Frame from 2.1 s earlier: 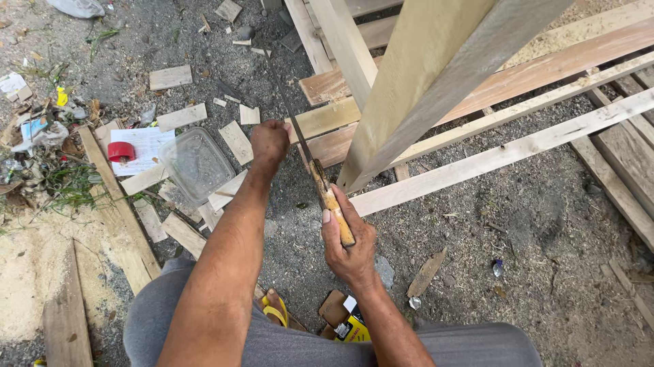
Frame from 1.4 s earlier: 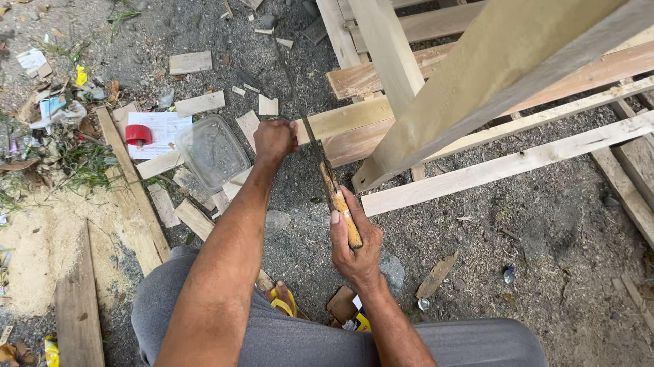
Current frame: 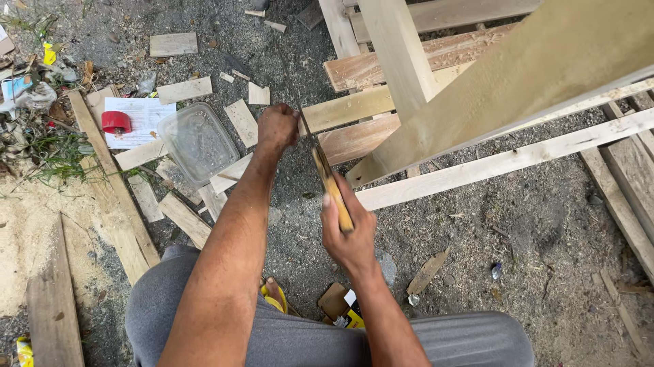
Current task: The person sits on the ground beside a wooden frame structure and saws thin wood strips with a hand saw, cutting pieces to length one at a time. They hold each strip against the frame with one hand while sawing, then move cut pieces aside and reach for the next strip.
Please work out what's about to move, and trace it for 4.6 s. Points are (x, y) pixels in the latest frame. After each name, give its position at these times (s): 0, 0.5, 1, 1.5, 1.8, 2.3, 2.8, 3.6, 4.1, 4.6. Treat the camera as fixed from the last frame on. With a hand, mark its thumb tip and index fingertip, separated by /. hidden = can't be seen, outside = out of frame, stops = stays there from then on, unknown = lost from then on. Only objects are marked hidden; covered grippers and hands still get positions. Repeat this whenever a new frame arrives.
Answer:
hand saw with wooden handle: (321, 161) (320, 164) (335, 209) (325, 192) (338, 225) (333, 212) (318, 180) (329, 202) (311, 146) (311, 146)
right hand: (333, 210)/(338, 182) (330, 211)/(336, 183) (341, 238)/(346, 207) (336, 230)/(341, 201) (347, 262)/(354, 228) (342, 249)/(349, 216) (329, 221)/(334, 195) (336, 242)/(344, 212) (316, 183)/(321, 164) (319, 195)/(323, 179)

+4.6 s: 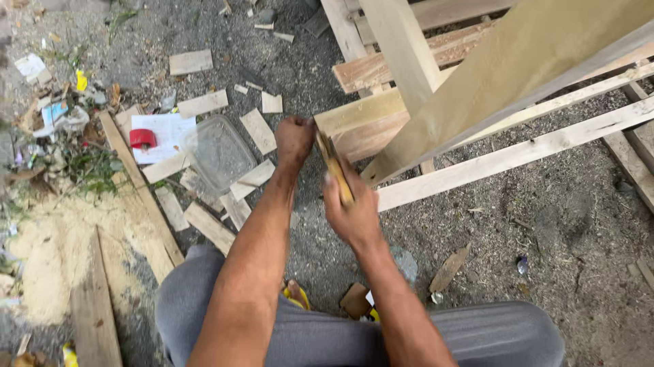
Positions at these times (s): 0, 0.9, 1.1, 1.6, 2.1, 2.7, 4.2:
hand saw with wooden handle: (326, 148) (362, 214) (346, 207) (368, 144) (344, 162) (322, 164) (295, 113)
pale yellow wood slat: (360, 113) (451, 52) stops
reddish wood slat with sawdust: (441, 49) (441, 49) (441, 49) (439, 49) (366, 77) (443, 50) (450, 42)
left hand: (313, 122)/(308, 130) (289, 138)/(277, 136) (294, 89)/(291, 96) (340, 85)/(334, 88) (299, 98)/(294, 106) (293, 87)/(289, 101) (292, 94)/(291, 102)
right hand: (336, 194)/(339, 178) (373, 244)/(377, 223) (365, 248)/(369, 218) (375, 192)/(387, 162) (354, 212)/(362, 181) (335, 203)/(341, 178) (314, 166)/(315, 148)

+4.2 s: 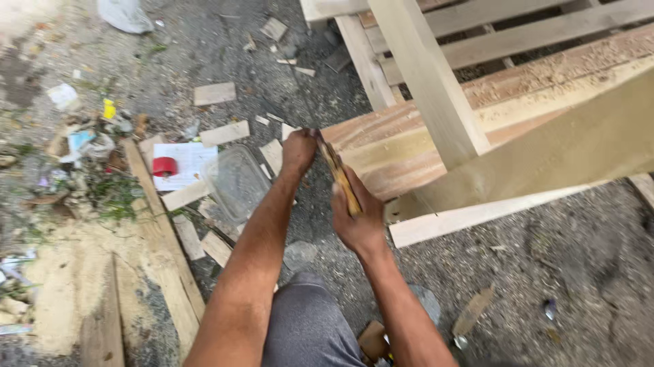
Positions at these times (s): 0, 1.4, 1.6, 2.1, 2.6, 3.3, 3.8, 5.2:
hand saw with wooden handle: (326, 153) (365, 243) (324, 148) (351, 217) (361, 241) (334, 165) (361, 232) (607, 314)
reddish wood slat with sawdust: (485, 90) (488, 89) (488, 89) (490, 89) (494, 88) (492, 88) (491, 89) (428, 94)
left hand: (316, 128)/(314, 136) (318, 128)/(315, 132) (318, 129)/(315, 137) (316, 130)/(318, 139) (317, 131)/(316, 136) (315, 125)/(317, 135) (314, 123)/(316, 136) (429, 271)/(394, 256)
right hand: (343, 206)/(344, 187) (374, 265)/(380, 236) (343, 205)/(349, 184) (359, 245)/(366, 217) (373, 277)/(380, 244) (345, 205)/(344, 191) (371, 268)/(378, 235) outside/(618, 311)

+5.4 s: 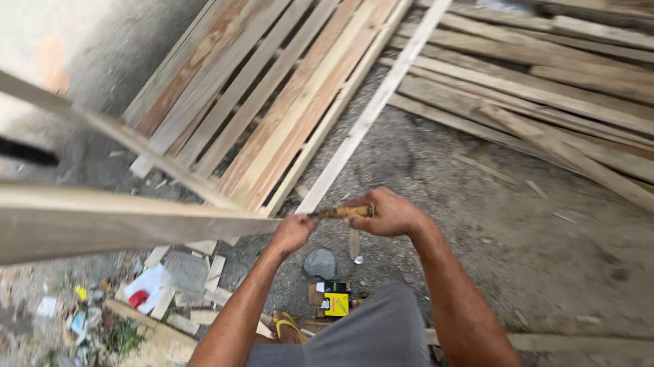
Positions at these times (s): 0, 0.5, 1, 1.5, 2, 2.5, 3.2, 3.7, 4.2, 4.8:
hand saw with wooden handle: (327, 213) (563, 30) outside outside outside outside outside outside outside outside
pale yellow wood slat: (309, 97) (309, 97) (309, 97) (309, 97) (309, 97) (309, 97) (309, 97) (309, 97) (309, 97) outside
left hand: (319, 219)/(311, 231) (491, 75)/(484, 86) outside outside outside outside outside outside outside outside
right hand: (351, 222)/(345, 209) (579, 98)/(581, 58) outside outside outside outside outside outside outside outside

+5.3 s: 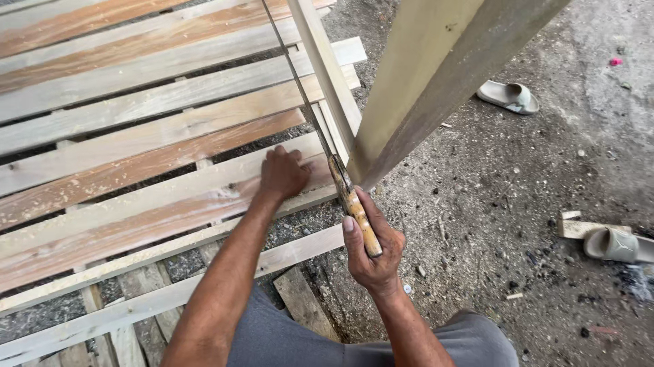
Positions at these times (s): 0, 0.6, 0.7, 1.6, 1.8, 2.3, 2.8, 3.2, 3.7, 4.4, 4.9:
hand saw with wooden handle: (336, 168) (324, 173) (324, 176) (321, 179) (321, 180) (315, 181) (305, 175) (312, 163) (312, 173) (320, 166) (322, 173)
pale yellow wood slat: (163, 195) (157, 192) (157, 193) (151, 199) (149, 194) (162, 170) (164, 172) (178, 170) stops
left hand: (316, 164)/(300, 160) (316, 184)/(300, 152) (316, 183)/(304, 149) (329, 167)/(317, 152) (265, 153)/(254, 147) (292, 137)/(259, 125) (289, 152)/(270, 127) (328, 177)/(306, 151) (328, 181)/(305, 154) (328, 178)/(309, 155) (329, 152)/(312, 148)
right hand: (351, 219)/(360, 190) (335, 218)/(344, 190) (335, 221)/(343, 193) (336, 225)/(342, 197) (336, 227)/(344, 199) (331, 229)/(339, 200) (320, 220)/(327, 192) (326, 208)/(333, 181) (328, 215)/(333, 188) (334, 210)/(341, 183) (335, 216)/(342, 189)

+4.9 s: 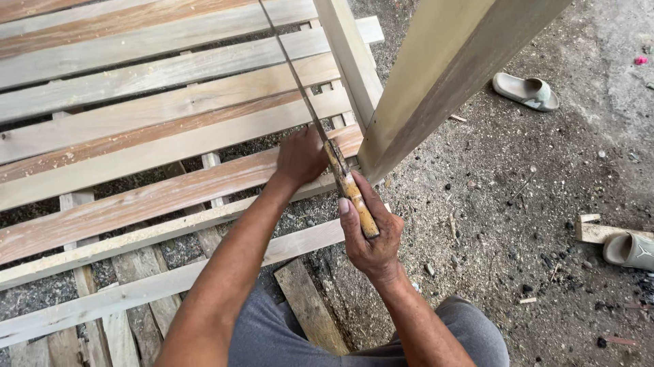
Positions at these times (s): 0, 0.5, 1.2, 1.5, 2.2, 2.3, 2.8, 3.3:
hand saw with wooden handle: (333, 155) (359, 169) (370, 186) (362, 182) (377, 180) (375, 179) (272, 144) (26, 296)
reddish wood slat: (174, 194) (192, 189) (186, 189) (185, 190) (188, 188) (118, 203) stops
left hand: (339, 140)/(320, 135) (350, 150)/(324, 127) (344, 152)/(313, 121) (345, 159)/(315, 130) (342, 149)/(320, 129) (337, 135)/(322, 119) (249, 125)/(242, 119) outside
right hand: (345, 203)/(354, 174) (372, 219)/(382, 190) (386, 239)/(396, 207) (378, 235)/(385, 203) (389, 227)/(398, 198) (386, 226)/(394, 197) (292, 184)/(296, 154) (94, 318)/(76, 283)

